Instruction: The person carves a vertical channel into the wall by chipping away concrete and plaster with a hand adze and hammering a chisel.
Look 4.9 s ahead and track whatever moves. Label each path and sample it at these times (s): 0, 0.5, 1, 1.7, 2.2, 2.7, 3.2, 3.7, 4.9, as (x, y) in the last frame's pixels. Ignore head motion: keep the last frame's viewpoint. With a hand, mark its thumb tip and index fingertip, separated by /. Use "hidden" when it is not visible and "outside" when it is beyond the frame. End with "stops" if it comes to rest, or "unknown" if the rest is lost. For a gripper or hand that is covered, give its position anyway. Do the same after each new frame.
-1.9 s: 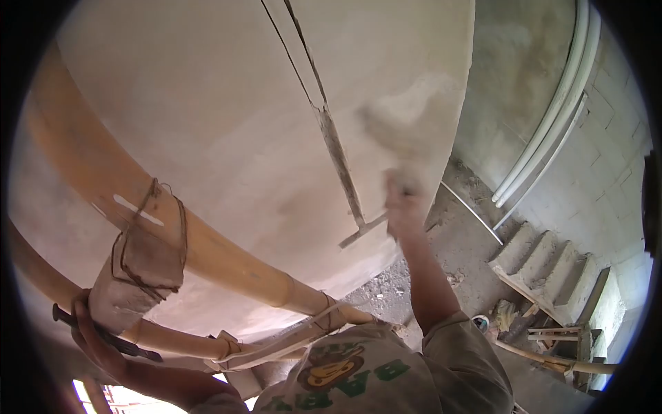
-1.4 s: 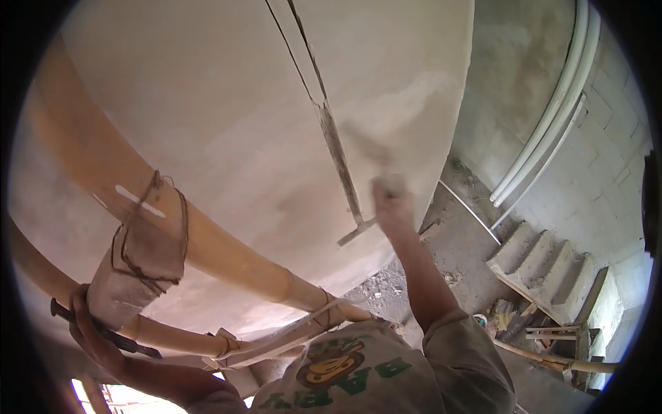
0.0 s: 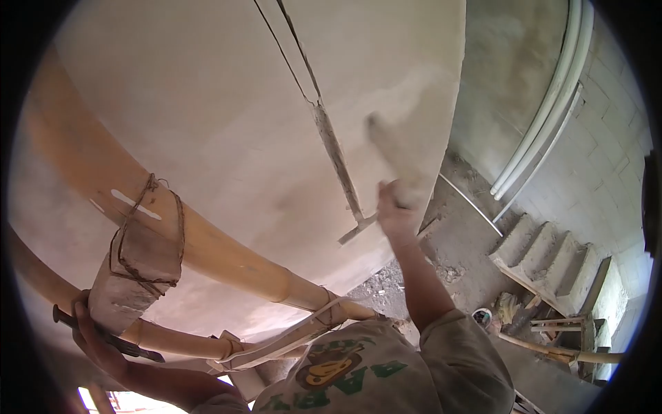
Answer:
metal hand adze: (407, 176) (394, 185) (377, 194) (357, 200) (355, 205) (360, 201) (353, 205) (364, 220) (367, 198)
right hand: (371, 195)/(377, 196) (375, 196)/(377, 197) (366, 201)/(372, 201) (357, 213)/(367, 216) (360, 221)/(366, 222) (361, 216)/(369, 218) (353, 224)/(361, 227) (365, 235)/(371, 236) (364, 214)/(368, 216)

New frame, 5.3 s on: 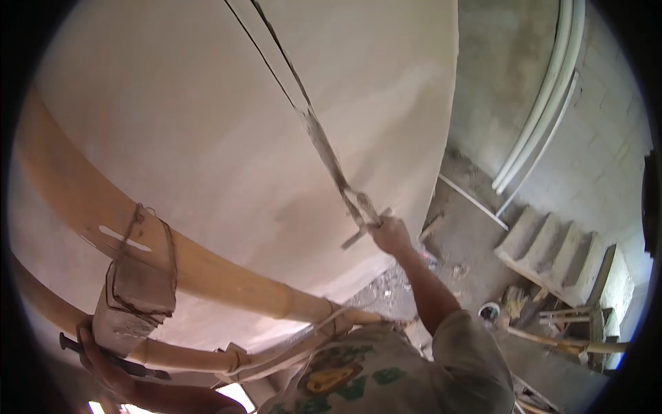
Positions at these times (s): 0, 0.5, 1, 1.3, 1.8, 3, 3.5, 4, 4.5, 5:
metal hand adze: (366, 206) (369, 199) (370, 197) (401, 174) (410, 164) (347, 175) (353, 178) (370, 193) (395, 198) (373, 206)
right hand: (369, 223)/(371, 221) (372, 215)/(377, 209) (373, 216)/(381, 218) (370, 189)/(369, 193) (369, 184)/(371, 194) (350, 203)/(352, 198) (348, 203)/(352, 206) (339, 199)/(346, 202) (348, 200)/(348, 210) (328, 205)/(340, 210)

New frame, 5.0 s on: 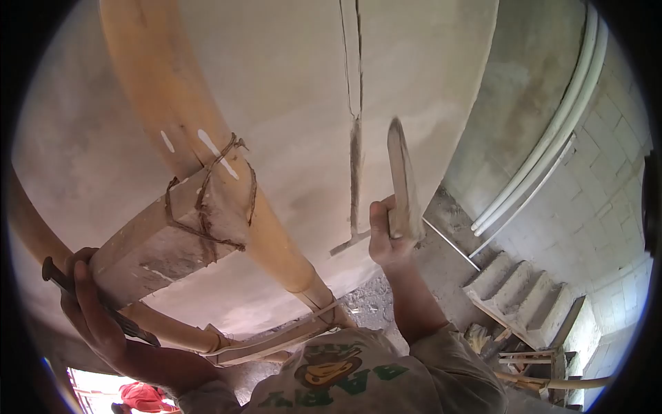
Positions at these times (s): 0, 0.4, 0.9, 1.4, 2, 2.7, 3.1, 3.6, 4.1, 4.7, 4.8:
metal hand adze: (405, 207) (380, 196) (369, 209) (464, 186) (443, 176) (396, 187) (376, 197) (375, 187) (372, 186) (386, 194) (412, 193)
right hand: (370, 200)/(376, 207) (365, 207)/(369, 216) (366, 226)/(371, 232) (439, 188)/(441, 186) (397, 188)/(403, 193) (395, 197)/(400, 199) (381, 201)/(388, 200) (380, 195)/(381, 199) (372, 200)/(379, 200) (380, 203)/(384, 211) (392, 195)/(394, 204)

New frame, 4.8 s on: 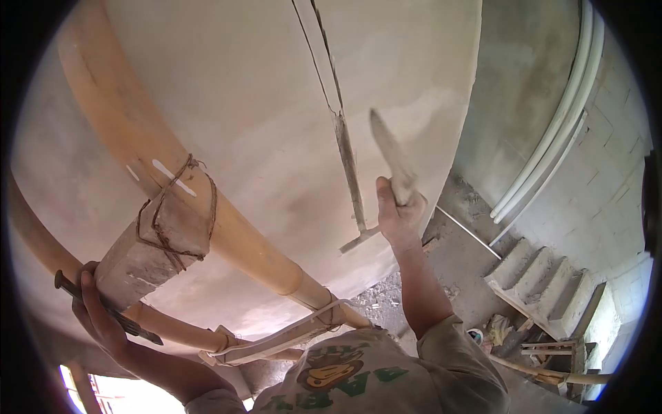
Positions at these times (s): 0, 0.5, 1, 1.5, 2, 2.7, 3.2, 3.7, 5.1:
metal hand adze: (402, 181) (406, 186) (388, 190) (363, 175) (375, 192) (363, 187) (364, 198) (397, 291) (378, 157)
left hand: (81, 272)/(97, 267) (81, 274)/(97, 268) (82, 274)/(98, 266) (79, 269)/(96, 263) (81, 278)/(97, 267) (85, 285)/(97, 273) (80, 276)/(96, 262) (83, 271)/(98, 261) (82, 281)/(93, 278)
right hand: (380, 185)/(384, 194) (376, 183)/(379, 187) (366, 185)/(368, 190) (359, 188)/(362, 193) (360, 199)/(362, 201) (357, 202)/(362, 203) (358, 205)/(362, 213) (394, 305)/(393, 310) (375, 212)/(387, 205)

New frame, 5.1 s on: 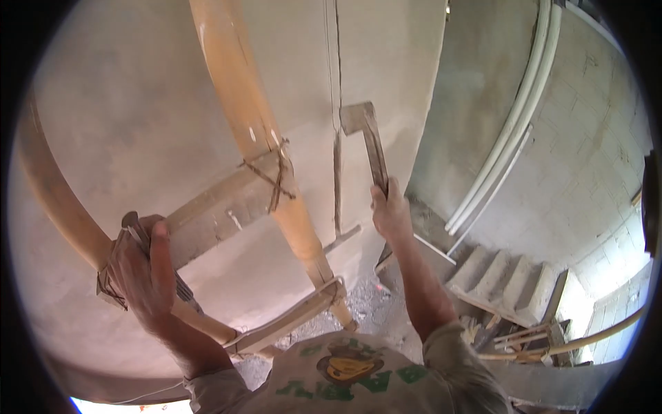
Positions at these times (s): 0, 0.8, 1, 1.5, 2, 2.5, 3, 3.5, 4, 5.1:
metal hand adze: (375, 155) (393, 161) (397, 156) (374, 159) (371, 189) (384, 235) (394, 251) (413, 229) (410, 209) (539, 114)
steel chisel: (161, 264) (162, 263) (164, 263) (161, 263) (178, 299) (308, 197) (379, 46) (404, 38) (390, 36) (391, 46)
left hand: (154, 224)/(156, 228) (154, 225)/(155, 228) (153, 222)/(156, 227) (150, 226)/(154, 222) (142, 311)/(177, 286) (313, 144)/(328, 131) outside/(423, 10) (457, 34)/(426, 30) (435, 43)/(401, 37) (426, 61)/(387, 59)
right hand: (375, 190)/(381, 186) (371, 190)/(382, 186) (369, 183)/(376, 185) (355, 181)/(360, 187) (362, 211)/(369, 223) (374, 253)/(382, 260) (375, 265)/(384, 266) (396, 234)/(405, 235) (391, 212)/(398, 218) (482, 102)/(490, 103)

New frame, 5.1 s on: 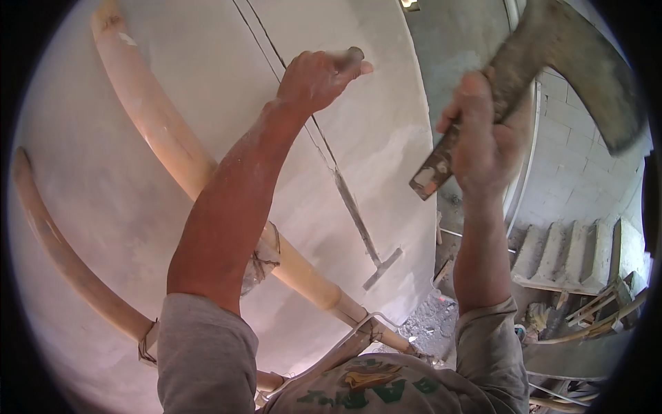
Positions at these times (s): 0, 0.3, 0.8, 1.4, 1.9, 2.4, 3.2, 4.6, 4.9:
metal hand adze: (514, 70) (445, 72) (431, 79) (342, 51) (347, 33) (336, 11) (323, 46) (359, 25) (376, 25)
steel chisel: (331, 70) (326, 65) (313, 58) (297, 68) (298, 65) (293, 65) (289, 77) (295, 63) (290, 64)
left hand: (372, 70)/(336, 85) (366, 65)/(325, 81) (350, 48)/(313, 76) (331, 44)/(304, 71) (332, 44)/(302, 72) (323, 43)/(297, 71) (315, 45)/(298, 71) (322, 28)/(302, 57) (316, 42)/(300, 68)
right hand: (435, 91)/(449, 87) (414, 89)/(433, 85) (388, 24)/(402, 29) (350, 59)/(356, 53) (349, 46)/(362, 41) (309, 11)/(323, 10) (320, 58)/(338, 53) (341, 31)/(359, 37) (319, 3)/(337, 5)

